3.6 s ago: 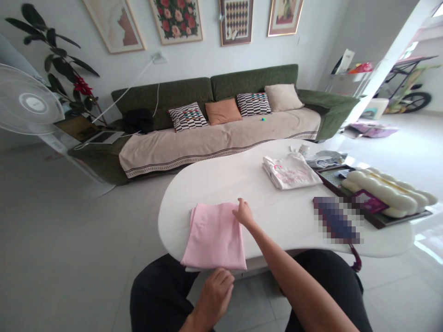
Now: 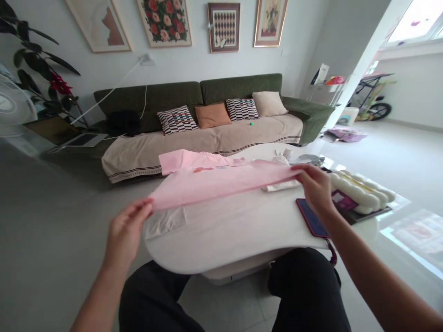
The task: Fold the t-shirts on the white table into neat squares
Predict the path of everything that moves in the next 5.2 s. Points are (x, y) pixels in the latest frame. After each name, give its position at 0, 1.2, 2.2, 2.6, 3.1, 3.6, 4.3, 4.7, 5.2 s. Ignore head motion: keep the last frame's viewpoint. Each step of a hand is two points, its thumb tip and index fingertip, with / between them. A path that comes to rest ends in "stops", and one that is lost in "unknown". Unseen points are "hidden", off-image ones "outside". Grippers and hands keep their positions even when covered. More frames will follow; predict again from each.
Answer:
pink t-shirt with colorful print: (211, 178) (227, 211) (236, 216) (233, 216) (231, 214) (243, 214) stops
left hand: (153, 206)/(152, 201) (213, 200)/(210, 192) (188, 194)/(185, 192) (183, 188)/(179, 191) (182, 183)/(178, 184) (218, 173)/(218, 173) (215, 192)/(210, 186) (213, 192)/(206, 185) (218, 188)/(218, 182)
right hand: (296, 174)/(291, 169) (226, 248)/(222, 231) (211, 280)/(205, 256) (211, 264)/(202, 259) (216, 262)/(216, 265) (248, 248)/(249, 254) (250, 245)/(249, 244) (250, 244)/(247, 243) (251, 247)/(248, 248)

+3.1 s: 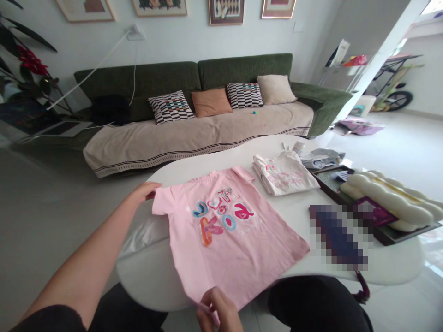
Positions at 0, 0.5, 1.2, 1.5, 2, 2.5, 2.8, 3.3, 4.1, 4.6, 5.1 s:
pink t-shirt with colorful print: (227, 229) (242, 228) (241, 229) (241, 229) (241, 229) (240, 228) (234, 228) (234, 232) (236, 230) (223, 235) (224, 233)
left hand: (165, 186)/(161, 186) (213, 172)/(214, 172) (208, 196)/(203, 187) (206, 195)/(199, 186) (212, 190)/(213, 183) (220, 191)/(217, 182) (219, 189)/(216, 180) (212, 198)/(212, 189) unknown
right hand: (202, 309)/(201, 313) (249, 282)/(249, 288) (251, 277)/(249, 272) (250, 276)/(247, 271) (252, 278)/(248, 278) (250, 285)/(242, 278) (229, 307)/(230, 291) (259, 208)/(257, 205) (249, 171)/(251, 170) (206, 202)/(203, 195) (252, 252)/(247, 233)

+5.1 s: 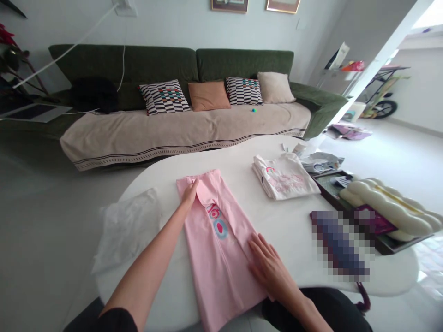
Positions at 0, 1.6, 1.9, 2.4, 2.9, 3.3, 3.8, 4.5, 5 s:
pink t-shirt with colorful print: (221, 242) (220, 236) (220, 235) (220, 232) (222, 235) (220, 235) (226, 294) (226, 250) (222, 248)
left hand: (200, 185)/(201, 186) (221, 169)/(219, 172) (223, 167)/(221, 168) (235, 187)/(229, 176) (239, 194)/(233, 180) (206, 324)/(222, 286) outside (199, 219)/(199, 215) (196, 214)/(192, 210)
right hand: (252, 263)/(248, 242) (251, 279)/(248, 256) (251, 281)/(248, 258) (237, 239)/(233, 221) (261, 318)/(257, 283) (269, 294)/(250, 268) outside (246, 218)/(244, 217) (227, 222)/(227, 205)

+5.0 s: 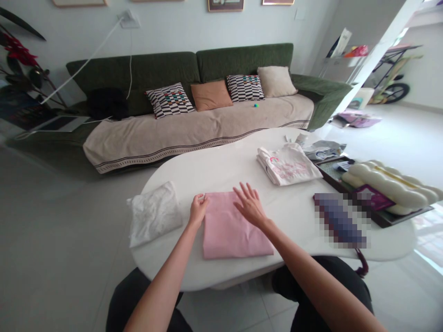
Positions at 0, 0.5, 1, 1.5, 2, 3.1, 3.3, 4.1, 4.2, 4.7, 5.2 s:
pink t-shirt with colorful print: (234, 226) (235, 227) (239, 229) (240, 227) (241, 226) (234, 226) (239, 238) (252, 262) (244, 266) (264, 236) (280, 233)
left hand: (209, 199)/(205, 196) (210, 247)/(207, 235) (252, 207)/(252, 194) unknown
right hand: (237, 204)/(236, 190) (231, 211)/(229, 197) (272, 243)/(269, 238) (267, 236)/(269, 238) (275, 248)/(275, 243) (236, 203)/(238, 190) (230, 226)/(231, 207) (227, 270)/(229, 238) (236, 254)/(238, 222) (290, 228)/(287, 223) (293, 228)/(287, 223)

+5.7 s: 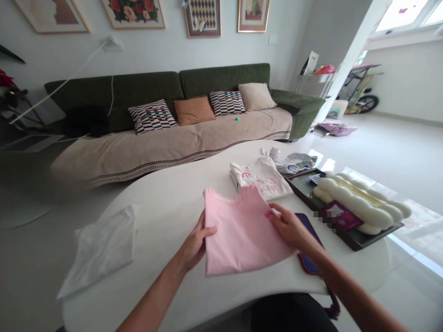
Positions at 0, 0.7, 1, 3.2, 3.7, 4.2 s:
pink t-shirt with colorful print: (242, 231) (260, 179) stops
light grey-white t-shirt: (102, 247) (102, 247) (102, 247) hidden (114, 133) (184, 235)
right hand: (269, 214)/(264, 208) (268, 179)/(269, 167) (250, 192)/(250, 182) unknown

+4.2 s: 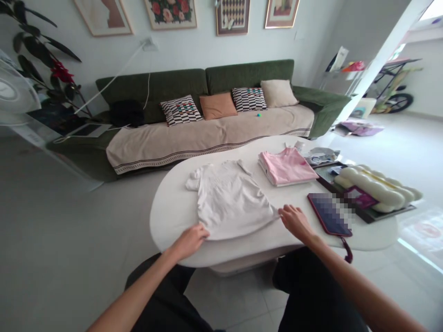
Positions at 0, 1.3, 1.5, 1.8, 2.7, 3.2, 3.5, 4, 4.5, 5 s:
light grey-white t-shirt: (230, 199) (238, 217) (240, 214) (238, 216) (233, 210) (232, 203) (232, 203) (233, 203) (235, 203) (234, 207)
left hand: (201, 238)/(210, 239) (213, 188)/(210, 180) (213, 187)/(210, 179) (213, 188)/(211, 179) (220, 191)/(217, 181) (219, 207)/(216, 194) (226, 230)/(223, 212) (233, 245)/(225, 219) (202, 251)/(202, 253) (194, 235)/(194, 236)
right hand: (284, 215)/(282, 218) (246, 173)/(249, 171) (256, 169)/(258, 170) (239, 172)/(238, 167) (238, 183)/(241, 174) (247, 197)/(247, 186) (252, 218)/(255, 204) (258, 222)/(258, 207) (229, 253)/(225, 236) (215, 268)/(212, 241)

